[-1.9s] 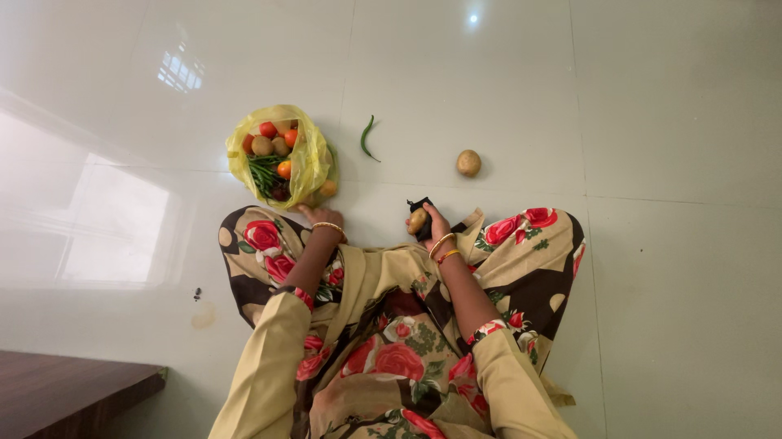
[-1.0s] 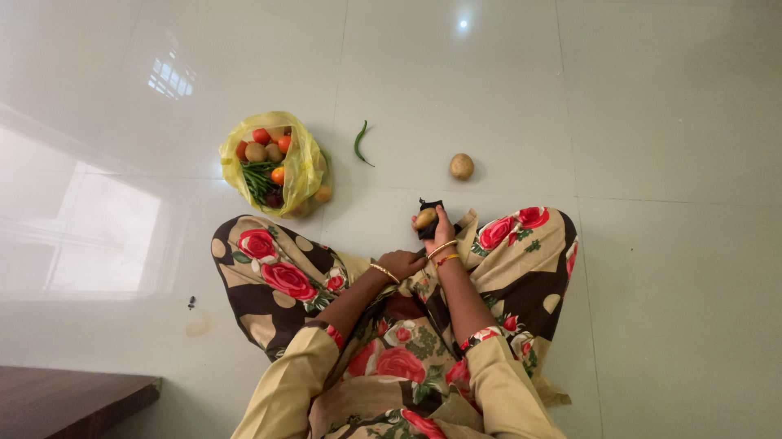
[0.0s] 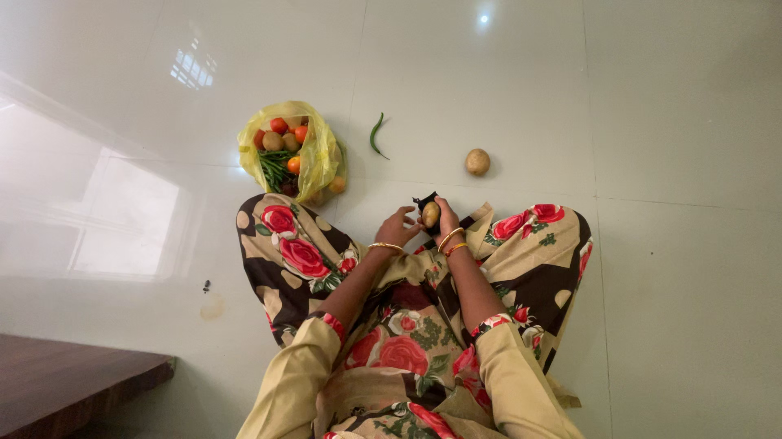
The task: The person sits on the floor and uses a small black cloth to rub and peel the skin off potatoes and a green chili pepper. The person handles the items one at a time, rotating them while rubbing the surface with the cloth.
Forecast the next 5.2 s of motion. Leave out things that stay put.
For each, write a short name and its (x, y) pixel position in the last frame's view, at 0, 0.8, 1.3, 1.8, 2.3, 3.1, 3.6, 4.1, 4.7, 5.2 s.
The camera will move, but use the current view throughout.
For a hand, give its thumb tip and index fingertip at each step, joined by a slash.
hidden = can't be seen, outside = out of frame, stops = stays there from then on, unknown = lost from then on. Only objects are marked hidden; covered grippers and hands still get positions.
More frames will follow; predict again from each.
small brown potato: (430, 215) (419, 213) stops
small black cloth: (428, 206) (415, 207) (407, 198) (401, 199) (415, 197) (395, 210) (406, 202) (413, 202) (409, 200) (418, 202)
left hand: (423, 227)/(412, 209) (422, 224)/(422, 222) (418, 217)/(410, 213) (411, 213)/(407, 213) (424, 220)/(417, 217) (408, 216)/(404, 210) (418, 220)/(403, 211) (418, 218)/(415, 209) (418, 217)/(407, 200) (421, 225)/(413, 204)
right hand: (438, 195)/(428, 203) (420, 206)/(421, 201) (418, 204)/(414, 195) (407, 210)/(405, 199) (427, 195)/(423, 199) (408, 203)/(402, 203) (416, 197)/(412, 203) (423, 199)/(420, 203) (420, 201)/(417, 199) (425, 201)/(423, 206)

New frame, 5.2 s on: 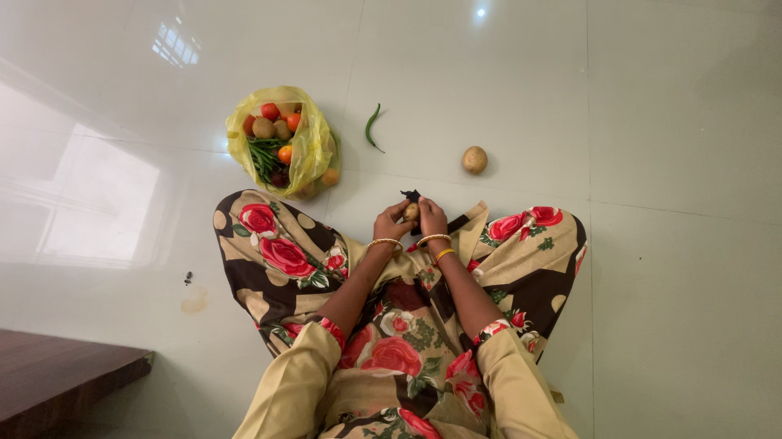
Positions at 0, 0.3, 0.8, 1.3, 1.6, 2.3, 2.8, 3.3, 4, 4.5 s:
small brown potato: (411, 212) (412, 213) (414, 214) (416, 215) (395, 210) (393, 209) (403, 206) (400, 206) (392, 206) (403, 209)
small black cloth: (413, 199) (397, 204) (399, 201) (419, 200) (395, 199) (398, 201) (414, 198) (414, 200) (419, 203) (405, 196)
left hand: (415, 222)/(408, 200) (409, 216)/(404, 204) (407, 217)/(403, 205) (418, 226)/(410, 210) (401, 210)/(398, 201) (400, 211)/(388, 202) (410, 218)/(397, 201) (407, 212)/(394, 202) (399, 209)/(386, 201) (411, 220)/(396, 198)
right hand: (421, 198)/(418, 203) (413, 209)/(401, 198) (408, 211)/(398, 198) (427, 204)/(419, 195) (402, 221)/(393, 194) (412, 219)/(402, 198) (415, 216)/(415, 196) (414, 209)/(412, 199) (422, 195)/(427, 194) (417, 211)/(409, 189)

